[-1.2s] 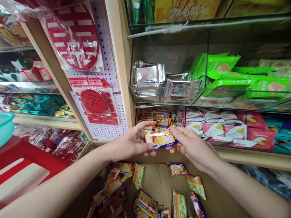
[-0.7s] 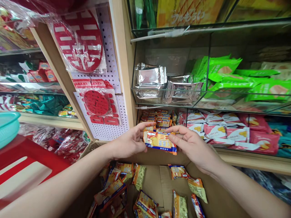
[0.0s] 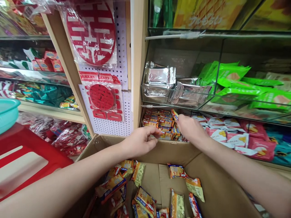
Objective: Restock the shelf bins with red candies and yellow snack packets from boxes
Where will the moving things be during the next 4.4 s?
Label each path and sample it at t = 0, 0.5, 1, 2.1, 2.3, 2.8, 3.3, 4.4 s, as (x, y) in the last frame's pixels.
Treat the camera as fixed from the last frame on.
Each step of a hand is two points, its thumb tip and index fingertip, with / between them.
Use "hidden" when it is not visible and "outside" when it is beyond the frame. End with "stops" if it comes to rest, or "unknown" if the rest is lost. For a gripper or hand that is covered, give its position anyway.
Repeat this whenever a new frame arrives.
yellow-orange snack packets: (146, 200) (146, 200) (146, 200) hidden hidden (159, 138) (158, 135) (163, 128)
left hand: (158, 141)/(162, 137) (156, 145)/(161, 143) (156, 145)/(161, 141) (160, 151)/(165, 147) (162, 149)/(166, 145) (161, 124)/(162, 125) (154, 121)/(154, 123) (163, 137)/(158, 113)
right hand: (180, 122)/(180, 122) (172, 111)/(171, 112) unknown

